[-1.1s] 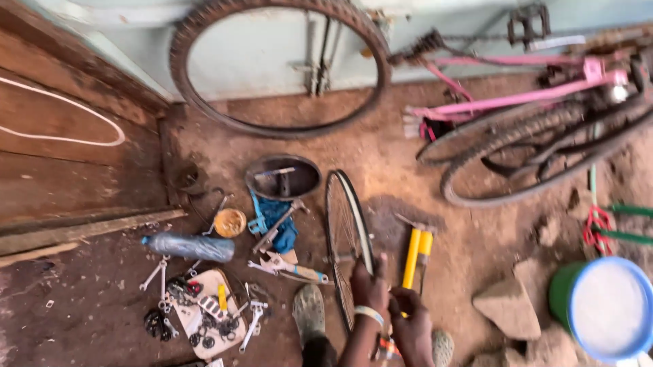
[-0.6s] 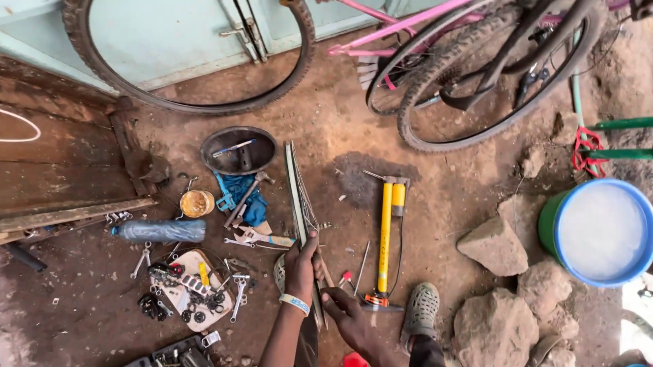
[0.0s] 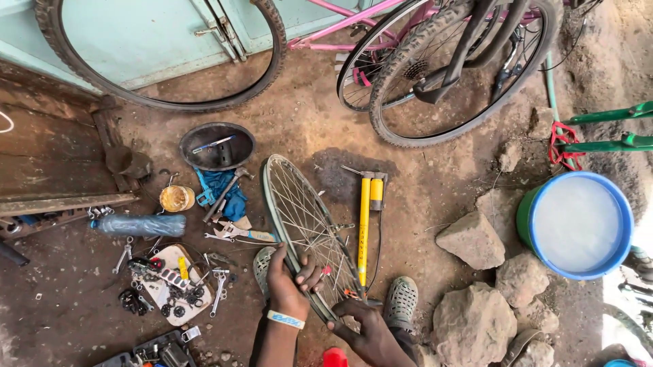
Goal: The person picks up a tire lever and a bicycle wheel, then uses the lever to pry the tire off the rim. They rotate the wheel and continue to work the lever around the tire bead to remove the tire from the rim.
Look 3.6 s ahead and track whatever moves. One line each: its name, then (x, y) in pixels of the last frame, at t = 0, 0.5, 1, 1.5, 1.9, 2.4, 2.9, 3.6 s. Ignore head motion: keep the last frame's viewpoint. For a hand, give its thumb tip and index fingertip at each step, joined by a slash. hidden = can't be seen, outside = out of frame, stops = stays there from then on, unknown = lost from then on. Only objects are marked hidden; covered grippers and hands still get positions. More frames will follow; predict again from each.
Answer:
bare spoked bicycle wheel rim: (314, 243) (296, 244) (284, 204) (260, 81) (291, 63) (290, 55) (294, 93) (306, 75)
left hand: (286, 243)/(302, 264) (231, 244)/(254, 267) (164, 199)/(184, 193) (99, 26)/(86, 16) outside outside (242, 101)/(235, 86) (195, 4)/(192, 36)
right hand: (327, 324)/(332, 318) (290, 327)/(306, 324) (300, 218)/(318, 229) (272, 90)/(289, 94) (303, 56)/(310, 37) (301, 53)/(308, 37) (310, 104)/(331, 98) (451, 60)/(446, 83)

